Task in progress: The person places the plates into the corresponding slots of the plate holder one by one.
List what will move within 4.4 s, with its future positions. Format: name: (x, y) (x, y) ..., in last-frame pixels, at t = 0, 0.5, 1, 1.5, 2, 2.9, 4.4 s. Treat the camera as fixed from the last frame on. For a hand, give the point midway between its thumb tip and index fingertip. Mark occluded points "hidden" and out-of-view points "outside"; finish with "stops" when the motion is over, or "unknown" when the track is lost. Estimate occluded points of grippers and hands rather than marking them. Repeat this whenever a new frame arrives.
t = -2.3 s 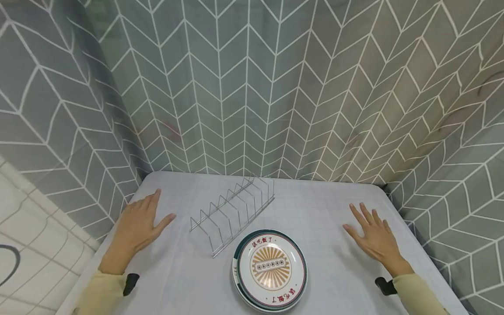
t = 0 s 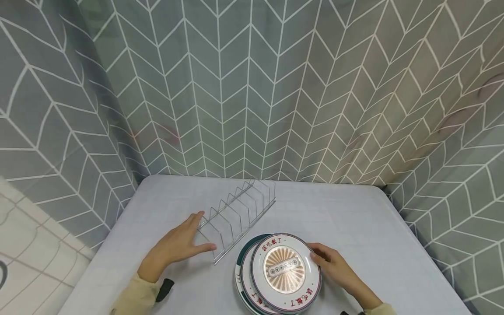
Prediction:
small white plate with orange sunburst: (285, 270) (302, 252) (290, 216) (255, 200) (236, 208) (228, 210) (229, 209)
right hand: (307, 251) (328, 237) (316, 202) (271, 183) (246, 194) (239, 198) (299, 258)

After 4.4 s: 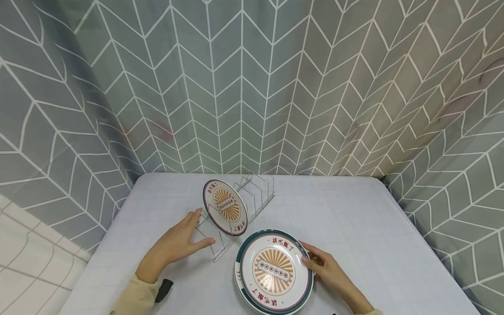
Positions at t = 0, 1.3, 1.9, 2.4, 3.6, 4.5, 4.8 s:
small white plate with orange sunburst: (274, 271) (298, 220) (257, 186) (241, 197) (235, 200) stops
right hand: (299, 253) (327, 211) (272, 172) (249, 182) (290, 217) (295, 249) (296, 249)

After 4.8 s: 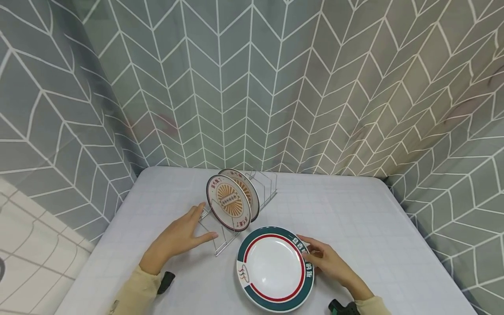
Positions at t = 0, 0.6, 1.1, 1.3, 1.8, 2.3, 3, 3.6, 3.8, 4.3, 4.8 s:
teal-rimmed plate with red ring: (275, 269) (301, 245) (293, 180) (280, 176) (260, 173) (259, 176) (246, 188) stops
right hand: (299, 247) (328, 225) (316, 161) (297, 155) (270, 156) (274, 152) (250, 168) (286, 216) (293, 240) (295, 245) (297, 245)

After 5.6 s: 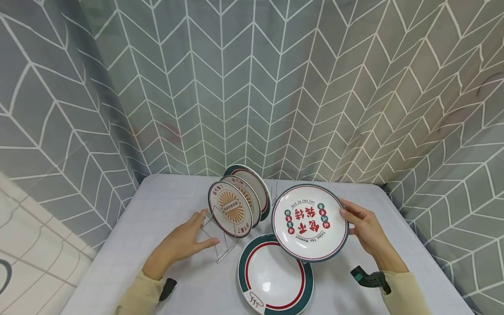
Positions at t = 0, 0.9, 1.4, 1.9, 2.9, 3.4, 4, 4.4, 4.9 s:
white plate with red Chinese characters: (310, 222) (273, 180) (256, 181) (254, 188) stops
right hand: (339, 206) (287, 161) (262, 165) (260, 173) (285, 192) (313, 240) (312, 242) (307, 249) (298, 262)

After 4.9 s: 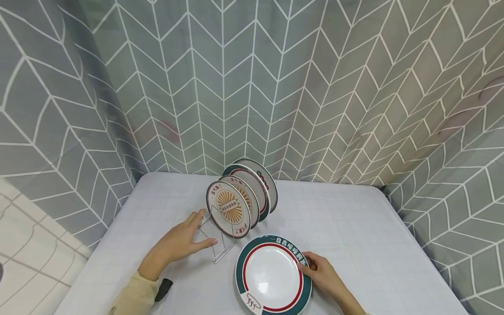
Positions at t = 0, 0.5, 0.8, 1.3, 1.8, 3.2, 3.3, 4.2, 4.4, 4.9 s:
teal-rimmed plate with red ring: (273, 276) (290, 271) (306, 249) (307, 187) (283, 177) (261, 182) stops
right hand: (297, 263) (315, 253) (333, 230) (330, 167) (296, 158) (269, 164) (268, 164) (302, 222) (300, 239) (296, 249)

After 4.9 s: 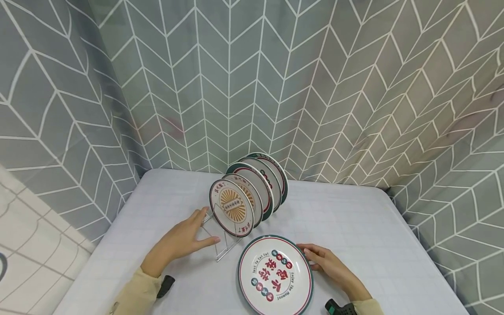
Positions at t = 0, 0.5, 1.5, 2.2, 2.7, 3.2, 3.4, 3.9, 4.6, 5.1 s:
white plate with red Chinese characters: (275, 276) (275, 275) (293, 271) (319, 180) (291, 172) (279, 173) (275, 178) stops
right hand: (299, 249) (299, 252) (316, 247) (348, 164) (307, 150) (286, 154) (281, 160) (279, 159) (290, 160) (295, 196)

